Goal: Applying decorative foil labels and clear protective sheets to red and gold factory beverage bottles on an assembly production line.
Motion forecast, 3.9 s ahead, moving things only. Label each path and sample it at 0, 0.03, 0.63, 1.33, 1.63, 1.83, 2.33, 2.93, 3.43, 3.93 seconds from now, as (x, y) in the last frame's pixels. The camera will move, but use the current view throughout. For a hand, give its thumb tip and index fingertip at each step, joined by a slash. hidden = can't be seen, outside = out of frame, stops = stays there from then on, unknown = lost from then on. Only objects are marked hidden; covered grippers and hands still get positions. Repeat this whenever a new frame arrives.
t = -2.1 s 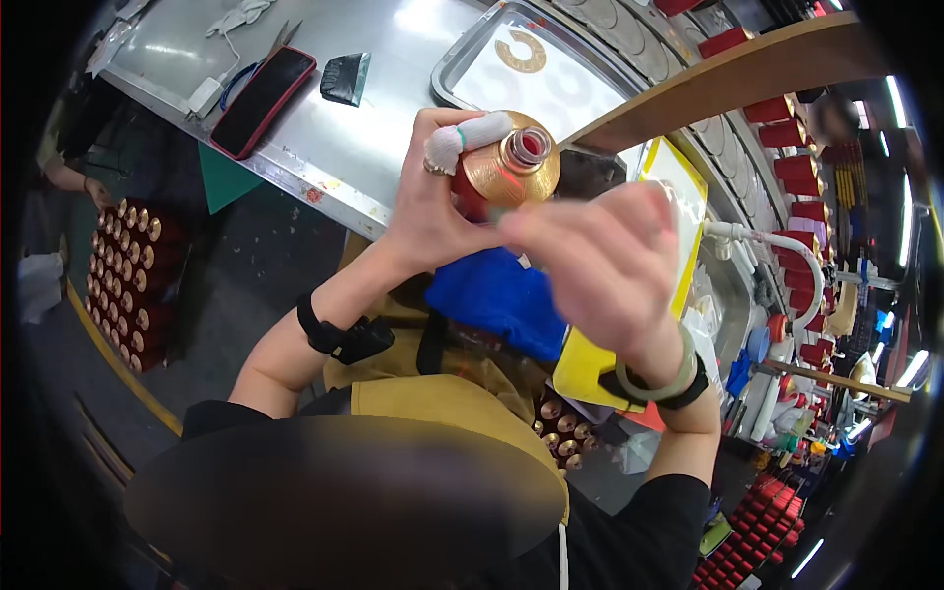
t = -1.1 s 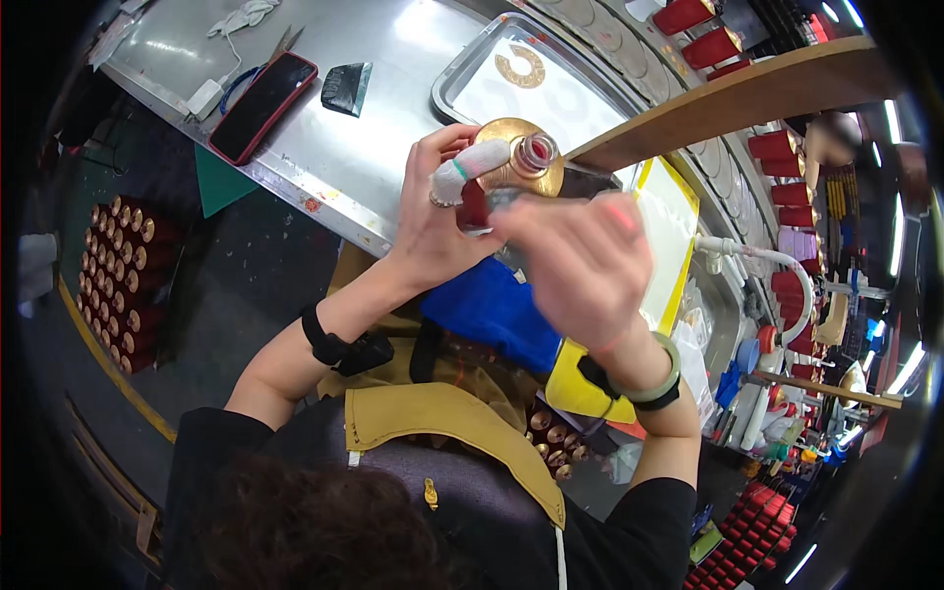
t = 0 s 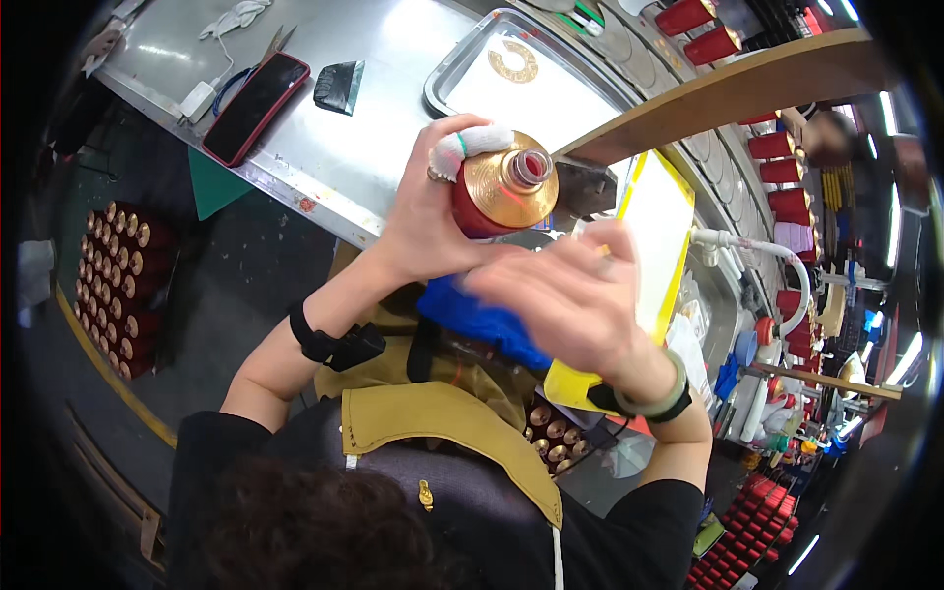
dark squeegee scraper: (459, 291) (458, 294) (468, 285) (480, 274) (453, 307) (518, 232) (512, 217) (508, 219) (487, 251) (467, 282)
left hand: (513, 237)/(491, 138) (518, 234)/(495, 135) (515, 238)/(492, 141) (511, 243)/(504, 145) (508, 238)/(497, 144) (496, 242)/(496, 148) (511, 238)/(489, 144) (515, 231)/(482, 138) (503, 245)/(495, 147) (491, 233)/(497, 136)
right hand: (527, 289)/(504, 270) (510, 312)/(485, 294) (526, 299)/(503, 270) (517, 309)/(493, 278) (505, 334)/(474, 305) (523, 284)/(504, 257) (555, 238)/(531, 226) (550, 262)/(529, 233) (532, 283)/(508, 263) (512, 301)/(482, 292)

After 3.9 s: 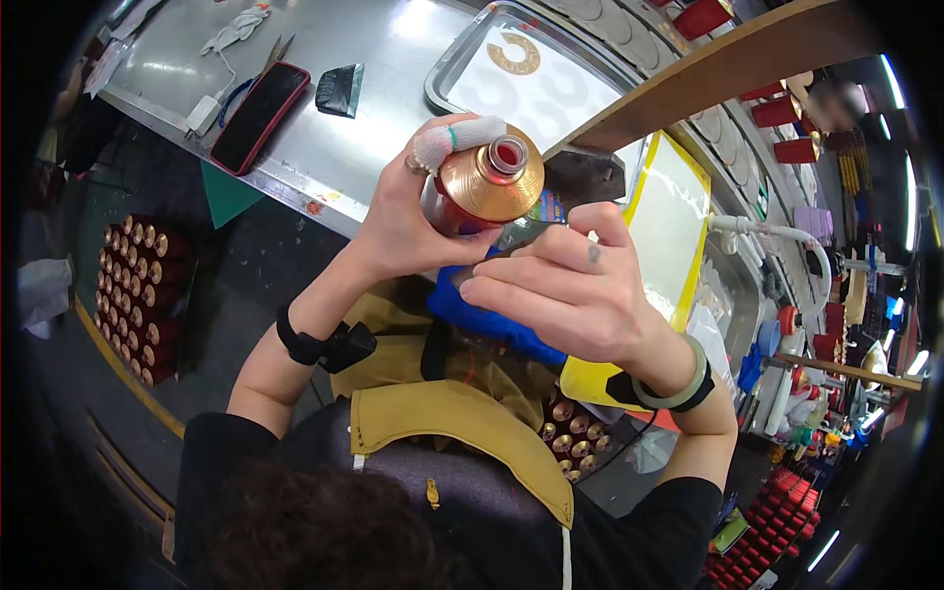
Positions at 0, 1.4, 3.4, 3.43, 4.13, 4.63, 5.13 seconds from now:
red bottle with gold shoulder: (484, 180) (490, 163) (540, 244) (543, 245) (544, 245) (550, 251) (551, 255)
dark squeegee scraper: (466, 277) (543, 173) hidden hidden hidden hidden hidden
clear label with gold lettering: hidden hidden (653, 310) (652, 308) (666, 282) (657, 272) (704, 271)
left hand: (494, 227)/(491, 128) (511, 200)/(466, 125) (563, 254)/(548, 162) (565, 255)/(549, 162) (564, 256)/(549, 163) (570, 265)/(555, 167) (576, 247)/(554, 162)
right hand: (515, 295)/(481, 287) (559, 223)/(543, 201) (664, 292)/(668, 297) (660, 296)/(666, 302) (705, 238)/(696, 239) (668, 262)/(680, 269) (707, 249)/(709, 253)

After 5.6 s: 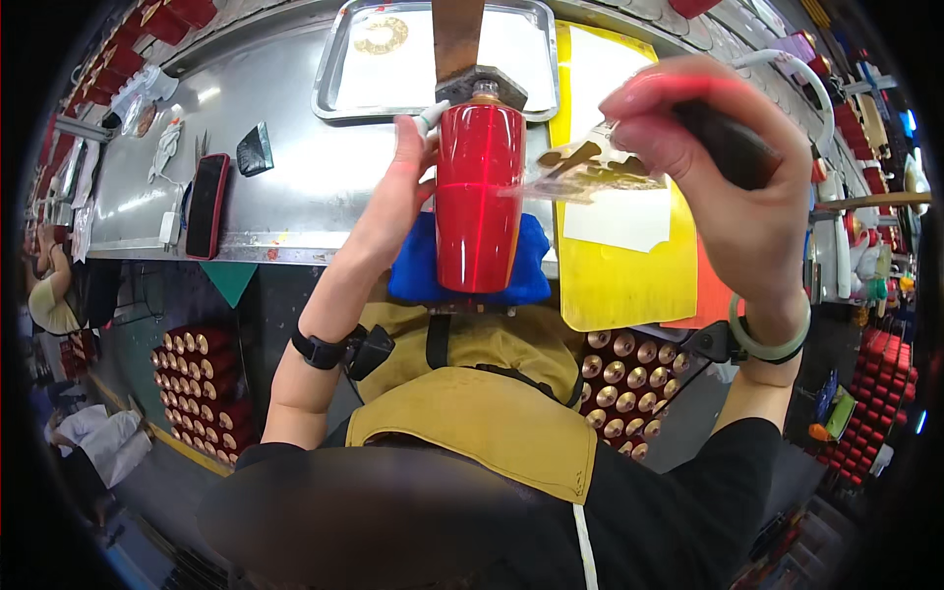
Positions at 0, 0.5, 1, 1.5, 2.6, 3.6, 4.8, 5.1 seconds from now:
dark squeegee scraper: (726, 143) (546, 96) (561, 149) (552, 167) (555, 176) hidden (553, 174) (553, 170)
clear label with gold lettering: (587, 173) (490, 169) (489, 178) (480, 177) (482, 181) (483, 192) (461, 209) (461, 210)
left hand: (415, 117)/(447, 111) (499, 242)/(442, 149) (503, 241)/(450, 166) (501, 254)/(442, 150) (496, 263)/(443, 162) (494, 264)/(437, 161) (485, 247)/(451, 172) (484, 246)/(442, 164)
right hand: (628, 124)/(614, 95) (494, 106)/(489, 88) (505, 137)/(518, 113) (483, 162)/(514, 123) (490, 168)/(518, 123) unknown

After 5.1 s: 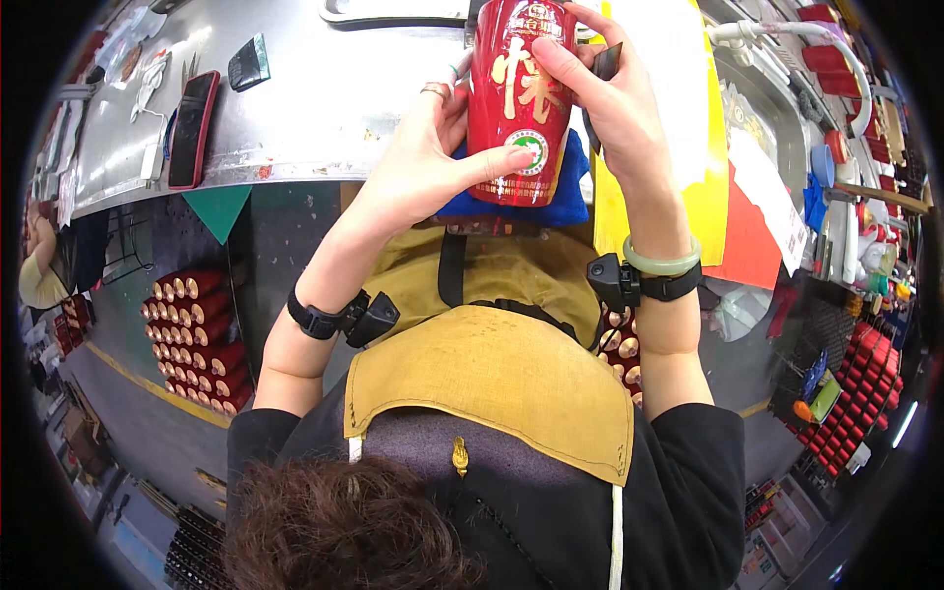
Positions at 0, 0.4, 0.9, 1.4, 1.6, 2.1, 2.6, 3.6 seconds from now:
dark squeegee scraper: (602, 84) (602, 82) (564, 229) (546, 250) (546, 249) (544, 249) (517, 36) (581, 164)
clear label with gold lettering: (527, 91) (528, 94) (528, 94) (527, 92) (529, 93) (529, 93) (532, 114) (527, 92)
left hand: (522, 156)/(471, 67) (532, 158)/(480, 77) (529, 176)/(480, 78) (520, 177)/(481, 61) (529, 177)/(487, 69) (534, 177)/(490, 66) (534, 184)/(480, 74) (483, 170)/(465, 97)
right hand: (532, 50)/(560, 17) (535, 53)/(562, 20) (575, 203)/(573, 175) (548, 224)/(546, 199) (546, 224)/(547, 200) (551, 222)/(550, 201) (558, 36)/outside (594, 154)/(604, 134)

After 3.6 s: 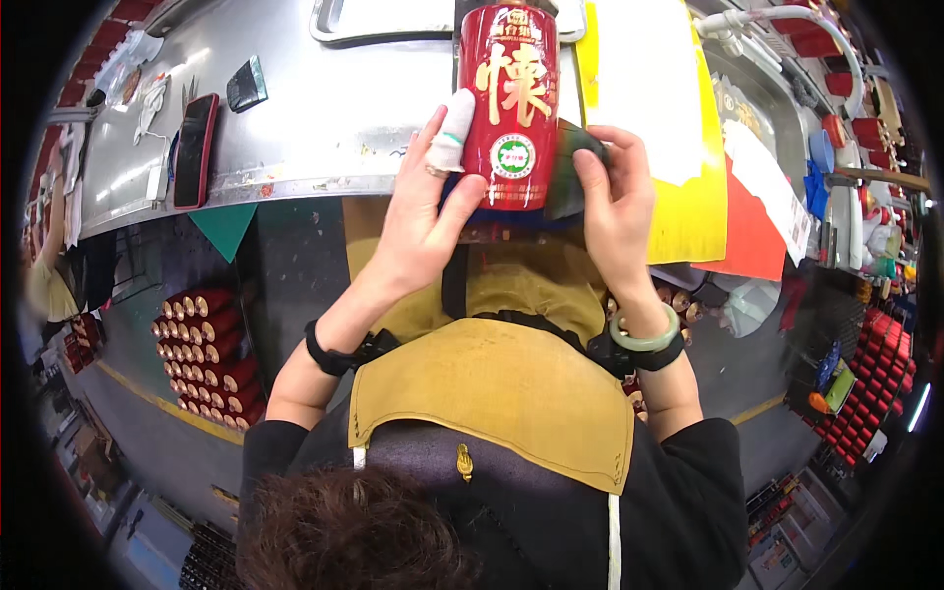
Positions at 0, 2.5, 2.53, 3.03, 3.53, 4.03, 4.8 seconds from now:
red bottle with gold shoulder: (509, 106) (583, 107) (583, 107) (583, 107) (583, 107) (549, 121) (496, 133)
dark squeegee scraper: (572, 168) hidden hidden hidden hidden (506, 98) hidden
clear label with gold lettering: (515, 100) (589, 103) (589, 103) (589, 103) (589, 103) (543, 120) (504, 115)
left hand: (473, 180)/(453, 109) (586, 77)/(600, 20) (580, 73)/(589, 11) (451, 23)/(468, 6) (404, 30)/(451, 41) (426, 24)/(475, 29) (467, 46)/(474, 34)
right hand: (584, 157)/(593, 136) (676, 54)/(665, 36) (669, 60)/(648, 43) (549, 76)/(525, 67) (509, 148)/(476, 137) (517, 91)/(490, 81) (517, 126)/(499, 108)

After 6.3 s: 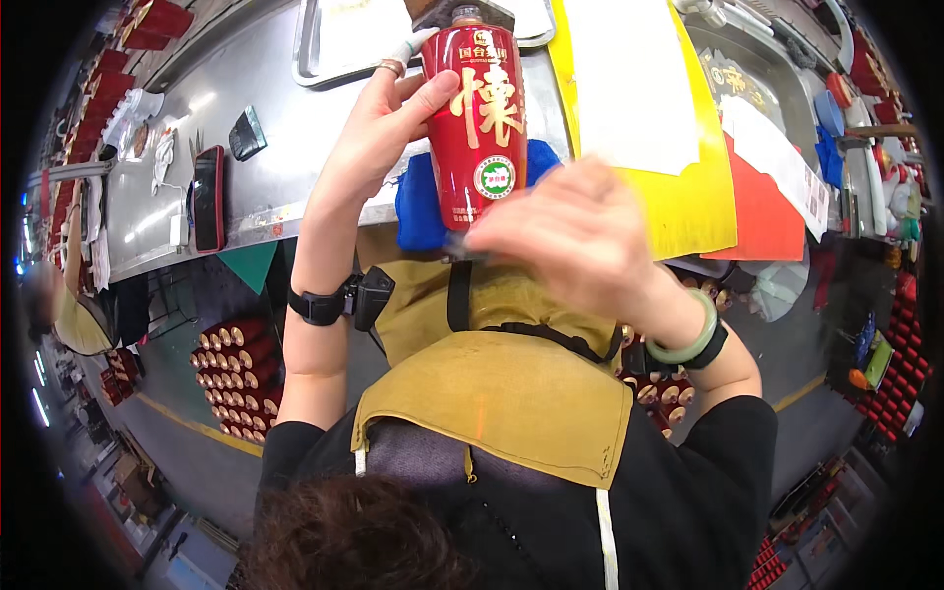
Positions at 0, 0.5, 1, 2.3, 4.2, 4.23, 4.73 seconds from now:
red bottle with gold shoulder: (475, 124) (470, 123) (471, 127) (483, 126) (420, 148) (418, 149) (430, 152)
dark squeegee scraper: (463, 246) (513, 170) (517, 193) hidden hidden hidden hidden
clear label with gold lettering: (487, 118) (470, 118) (463, 122) (500, 103) hidden hidden hidden
left hand: (453, 74)/(435, 45) (429, 73)/(430, 46) (421, 78)/(429, 52) (343, 55)/(414, 79) (481, 220)/(493, 141) stops
right hand: (512, 246)/(492, 241) (549, 180)/(528, 175) (542, 219)/(521, 216) (480, 216)/(448, 208) (799, 169)/(803, 158) (800, 170)/(803, 163) (700, 71)/(701, 68)

